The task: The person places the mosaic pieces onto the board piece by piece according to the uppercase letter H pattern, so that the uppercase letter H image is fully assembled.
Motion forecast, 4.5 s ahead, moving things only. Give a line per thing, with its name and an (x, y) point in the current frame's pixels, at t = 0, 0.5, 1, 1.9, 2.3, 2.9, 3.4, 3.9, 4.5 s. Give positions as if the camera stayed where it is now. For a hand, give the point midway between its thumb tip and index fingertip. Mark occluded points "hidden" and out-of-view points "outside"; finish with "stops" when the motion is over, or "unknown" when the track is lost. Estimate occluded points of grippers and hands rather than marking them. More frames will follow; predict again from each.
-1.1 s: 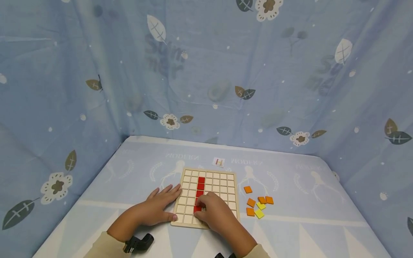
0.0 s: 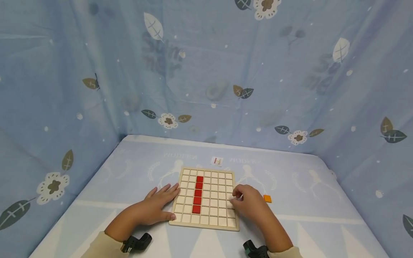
yellow square mosaic tile: (258, 212) (258, 212) (258, 211) (245, 199) (223, 192) (207, 192) stops
right hand: (230, 201) (256, 216) (257, 214) (243, 201) (220, 194) (205, 193) (203, 194) (205, 192) (230, 191)

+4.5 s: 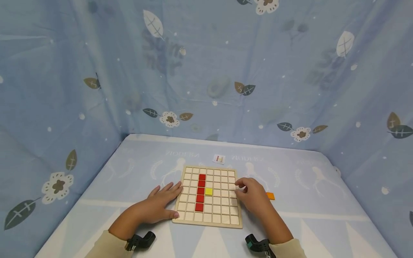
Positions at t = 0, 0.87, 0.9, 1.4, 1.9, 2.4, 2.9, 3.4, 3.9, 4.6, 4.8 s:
yellow square mosaic tile: (262, 201) (262, 200) (262, 200) (262, 200) (259, 197) (242, 191) (223, 187) (216, 191) stops
right hand: (233, 188) (259, 201) (259, 201) (257, 202) (254, 199) (239, 191) (220, 188) (211, 191) (212, 193) (216, 189) (225, 184)

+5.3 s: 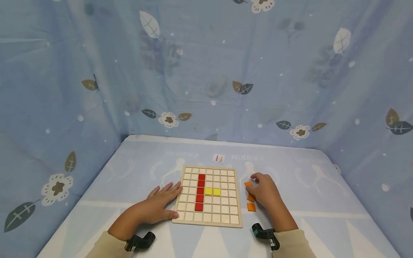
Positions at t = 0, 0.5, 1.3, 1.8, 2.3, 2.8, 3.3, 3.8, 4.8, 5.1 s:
orange square mosaic tile: (248, 185) (249, 185) (246, 181) (227, 177) (224, 178) stops
right hand: (248, 184) (248, 185) (244, 181) (225, 176) (221, 177) (221, 176) (221, 177) (234, 185) (249, 201) (247, 201)

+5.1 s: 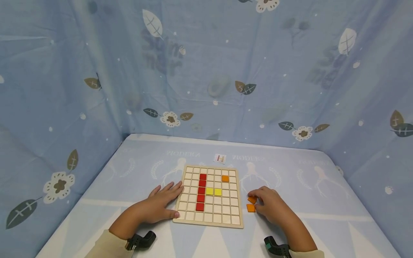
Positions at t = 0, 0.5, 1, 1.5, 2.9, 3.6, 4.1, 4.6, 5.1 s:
orange square mosaic tile: (252, 199) (253, 201) (246, 193) (229, 184) (225, 185) stops
orange square mosaic tile: (251, 208) (251, 208) (251, 208) (251, 208) (251, 208) (251, 208) (251, 210) (250, 208) (234, 195)
right hand: (249, 202) (250, 203) (243, 196) (226, 185) (225, 188) (246, 214) (249, 213) (248, 211) (230, 197)

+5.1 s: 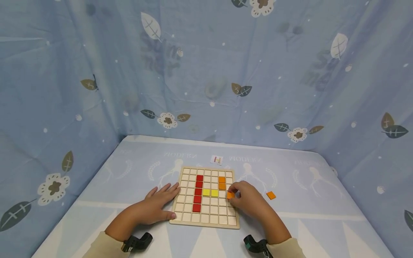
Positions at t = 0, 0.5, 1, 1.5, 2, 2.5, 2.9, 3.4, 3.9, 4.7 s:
orange square mosaic tile: (230, 196) (223, 193) stops
right hand: (227, 198) (219, 195) (219, 195) (220, 196) (227, 192) (251, 195) (261, 198) (266, 196) stops

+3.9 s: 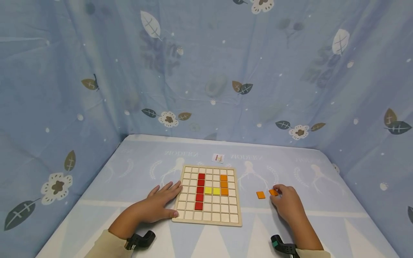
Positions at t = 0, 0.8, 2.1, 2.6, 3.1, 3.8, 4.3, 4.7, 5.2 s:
orange square mosaic tile: (274, 192) (273, 192) (225, 200) stops
right hand: (271, 193) (270, 192) (222, 201) (225, 196) (225, 196) (254, 192) (257, 196) stops

